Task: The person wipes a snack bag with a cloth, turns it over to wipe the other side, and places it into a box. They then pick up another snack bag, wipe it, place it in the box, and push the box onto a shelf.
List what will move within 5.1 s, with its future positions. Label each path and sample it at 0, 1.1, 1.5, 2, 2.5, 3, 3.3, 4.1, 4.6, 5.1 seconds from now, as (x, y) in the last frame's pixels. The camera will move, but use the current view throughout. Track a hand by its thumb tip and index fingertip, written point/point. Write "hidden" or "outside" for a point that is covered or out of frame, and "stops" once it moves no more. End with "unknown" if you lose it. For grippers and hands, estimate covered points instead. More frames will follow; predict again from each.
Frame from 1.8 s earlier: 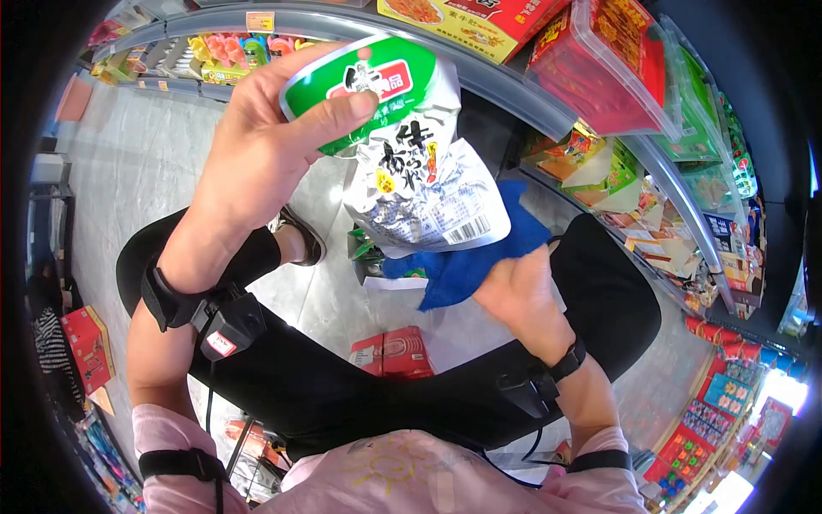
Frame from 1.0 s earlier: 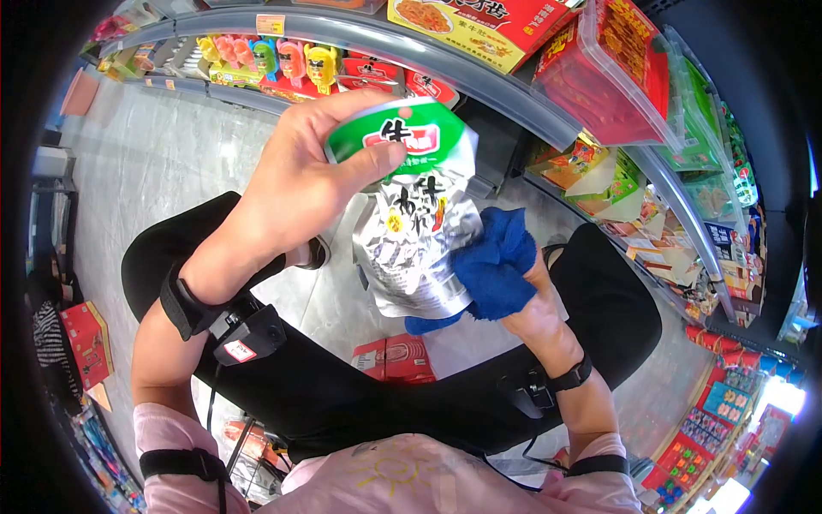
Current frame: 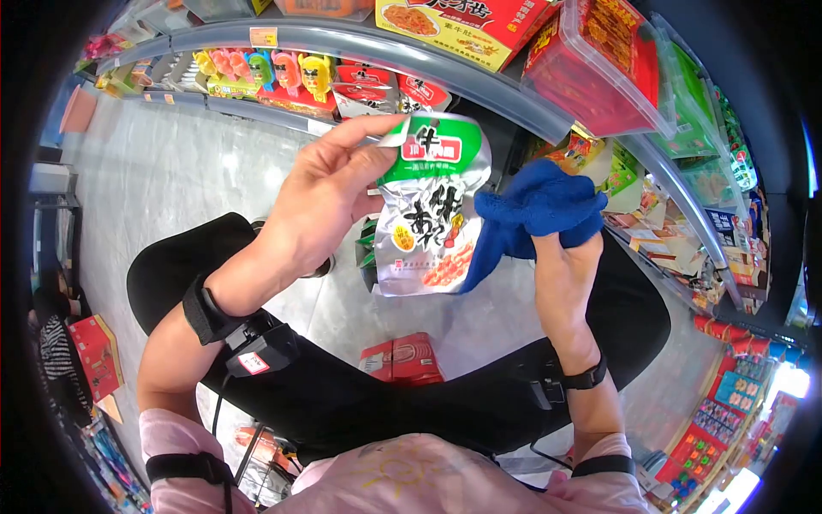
green and silver snack bag: (430, 206) (445, 217) (434, 218) (433, 226) (433, 229) (433, 230) (431, 223) (441, 231) (448, 242) (449, 246)
blue cloth: (537, 212) (519, 228) (509, 233) (508, 238) (510, 241) (510, 244) (509, 243) (516, 254) (526, 235) (526, 237)
left hand: (387, 156)/(406, 130) (385, 116)/(398, 134) (371, 109)/(402, 128) (373, 116)/(403, 132) (368, 118)/(404, 131) (370, 119)/(409, 131) (369, 117)/(409, 128) (396, 132)/(417, 156) (441, 213)/(452, 185) (437, 223)/(455, 191)
right hand: (519, 214)/(523, 205) (495, 238)/(491, 221) (486, 246)/(481, 217) (484, 255)/(479, 236) (486, 260)/(481, 233) (482, 264)/(485, 247) (479, 263)/(482, 245) (501, 251)/(502, 235) (518, 227)/(514, 207) (516, 234)/(513, 214)

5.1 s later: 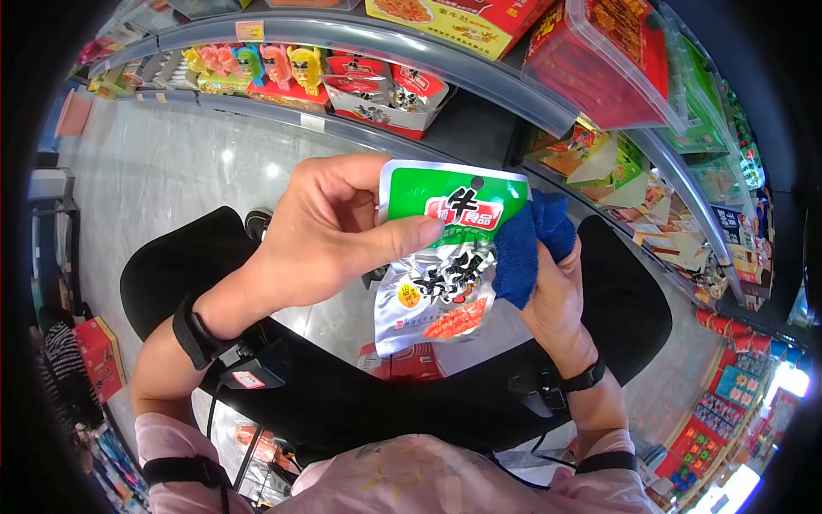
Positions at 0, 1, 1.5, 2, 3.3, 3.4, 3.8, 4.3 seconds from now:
green and silver snack bag: (444, 254) (440, 263) (438, 270) (440, 268) (405, 183) (435, 174) (398, 183) (416, 151)
blue cloth: (529, 242) (520, 243) (514, 241) (521, 244) (456, 260) (463, 259) (455, 240) (545, 222)
left hand: (430, 233)/(449, 195) (427, 243)/(433, 227) (435, 261)/(424, 244) (430, 244)/(431, 228) (376, 139)/(379, 112) (388, 159)/(364, 126) (398, 176)/(399, 171) (380, 139)/(413, 119)
right hand: (517, 238)/(515, 217) (517, 229)/(503, 217) (509, 230)/(497, 217) (509, 231)/(502, 221) (449, 254)/(438, 243) (464, 240)/(456, 231) (448, 270)/(445, 233) (616, 181)/(562, 145)

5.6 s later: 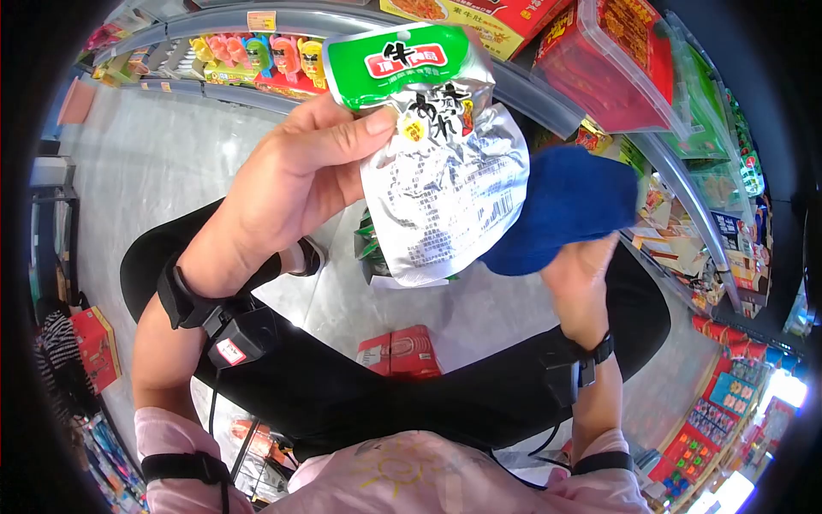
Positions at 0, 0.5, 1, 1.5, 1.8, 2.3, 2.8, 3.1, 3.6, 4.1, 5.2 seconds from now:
green and silver snack bag: (434, 148) (448, 184) (451, 187) (413, 128) (485, 189) (491, 207) (493, 212) (491, 216) (489, 220) (487, 225) (461, 233)
blue cloth: (565, 206) (545, 227) (525, 232) (534, 196) (508, 227) (541, 242) (549, 242) (550, 243) (550, 244) (546, 245) (523, 248)
left hand: (383, 118)/(419, 111) (412, 156)/(441, 152) (424, 163)/(448, 157) (401, 134)/(412, 121) (454, 237)/(498, 184) (459, 222)/(472, 194) (456, 230)/(474, 201) (457, 235)/(471, 207) (438, 248)/(458, 209) (449, 242)/(460, 221) (471, 222)/(474, 177)
right hand: (619, 194)/(577, 163) (546, 239)/(525, 176) (499, 244)/(508, 214) (534, 204)/(527, 172) (514, 217)/(494, 188) (513, 252)/(528, 205) (512, 252)/(525, 223) (514, 255)/(528, 220) (510, 258)/(523, 222) (502, 259)/(518, 220) (484, 263)/(492, 233)

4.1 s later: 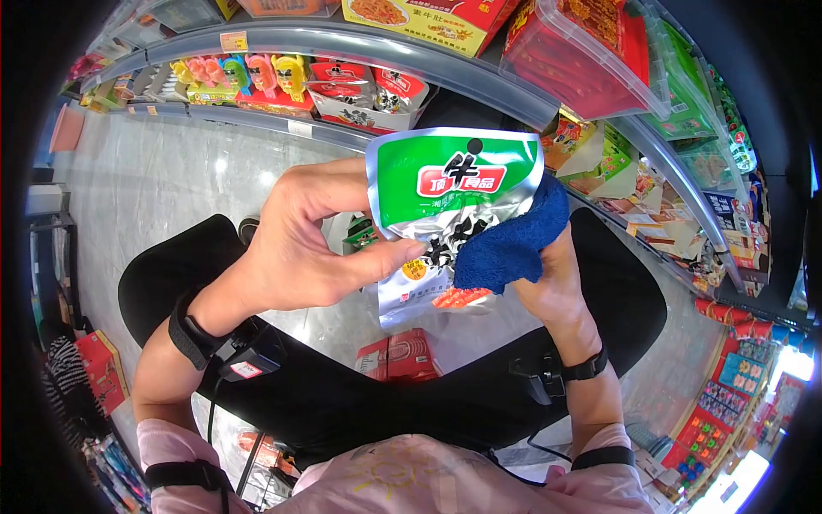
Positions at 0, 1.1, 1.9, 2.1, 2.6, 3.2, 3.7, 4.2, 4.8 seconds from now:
green and silver snack bag: (446, 226) (420, 237) (407, 274) (410, 263) (404, 265) (394, 258) (391, 255) (385, 256) hidden
blue cloth: (511, 242) (491, 246) (546, 201) (564, 204) (541, 204) (523, 205) (502, 203) (497, 202) (564, 200)
left hand: (408, 247)/(415, 225) (422, 226)/(424, 180) (392, 256)/(384, 251) (396, 255)/(396, 250) (393, 291)/(398, 285) (372, 280)/(385, 275) (382, 273)/(388, 269) (385, 276)/(385, 276) (363, 249)/(359, 231)
right hand: (466, 260)/(481, 218) (451, 264)/(458, 234) (554, 185)/(540, 173) (576, 193)/(553, 189) (546, 205)/(528, 199) (529, 210)/(515, 192) (504, 209)/(497, 206) (493, 207)/(484, 199) (568, 200)/(555, 192)

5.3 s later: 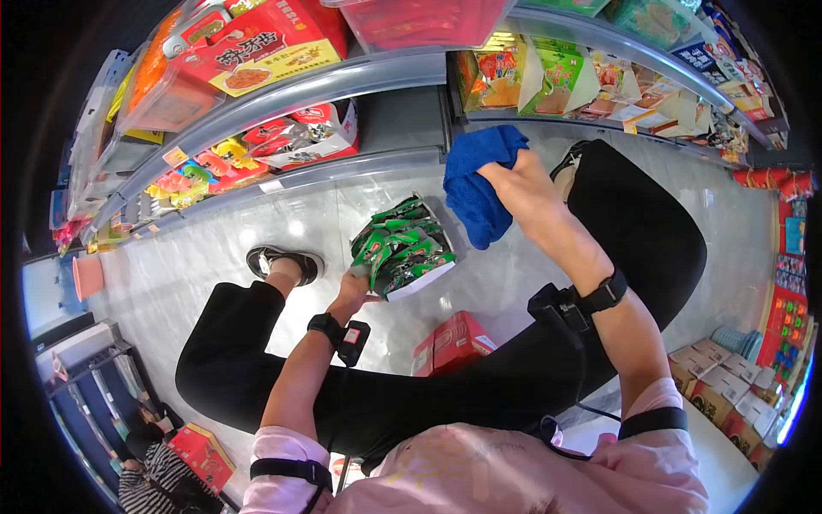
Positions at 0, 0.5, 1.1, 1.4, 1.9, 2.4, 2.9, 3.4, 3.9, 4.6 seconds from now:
blue cloth: (478, 180) (499, 166) (487, 226) (491, 189) (474, 176) (461, 189) (450, 161) (409, 158) (404, 152) (408, 150)
white box of green snack bags: (402, 249) (415, 249) (407, 186) (421, 151) (408, 138) (406, 133) (407, 121) (403, 115) (398, 110) (407, 106)
left hand: (370, 273)/(374, 264) (372, 278)/(375, 258) (347, 215)/(352, 199) (357, 172)/(365, 158) (340, 146)/(350, 139) (376, 159)/(367, 146) (393, 217)/(373, 189) (393, 256)/(393, 245) (372, 257)/(373, 245) (320, 159)/(321, 135)
right hand: (477, 164)/(468, 168) (501, 156)/(492, 164) (488, 187)/(479, 209) (493, 157)/(471, 177) (488, 131)/(463, 132) (483, 132)/(445, 145) (470, 110)/(447, 113) (437, 122)/(427, 119) (416, 103)/(402, 112) (414, 106)/(406, 113)

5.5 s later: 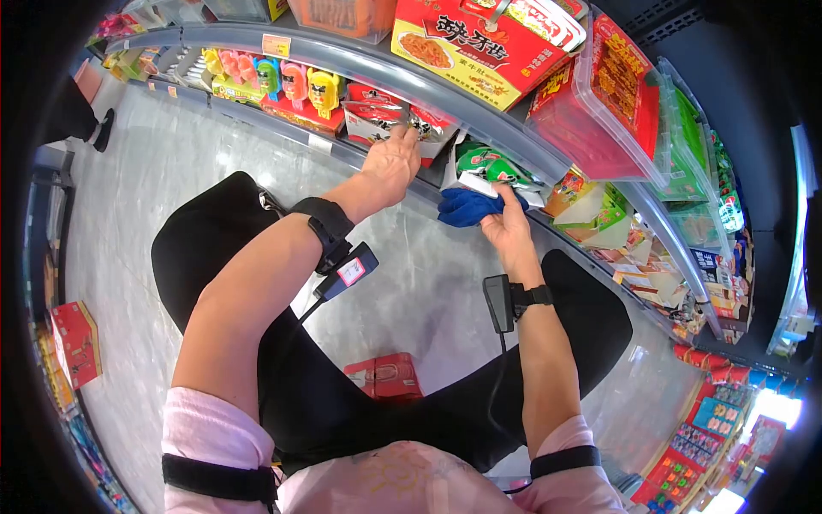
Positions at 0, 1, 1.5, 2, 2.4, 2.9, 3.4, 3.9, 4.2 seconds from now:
blue cloth: (467, 206) (454, 195) (448, 193) (404, 189) (407, 149) (322, 166) (394, 194) (456, 222) (480, 246)
left hand: (393, 175)/(406, 153) (393, 177)/(405, 149) (391, 276)/(411, 255) (404, 292)/(416, 258) (371, 295)/(383, 256) (376, 304)/(387, 271) (379, 304)/(388, 276) (382, 306)/(395, 273) (375, 309)/(388, 276)
right hand: (495, 183)/(489, 180) (486, 186)/(480, 182) (479, 174)/(465, 172) (411, 158)/(411, 158) (406, 166)/(413, 143) (344, 173)/(330, 149) (416, 199)/(408, 185) (482, 230)/(472, 216) (510, 251)/(498, 235)

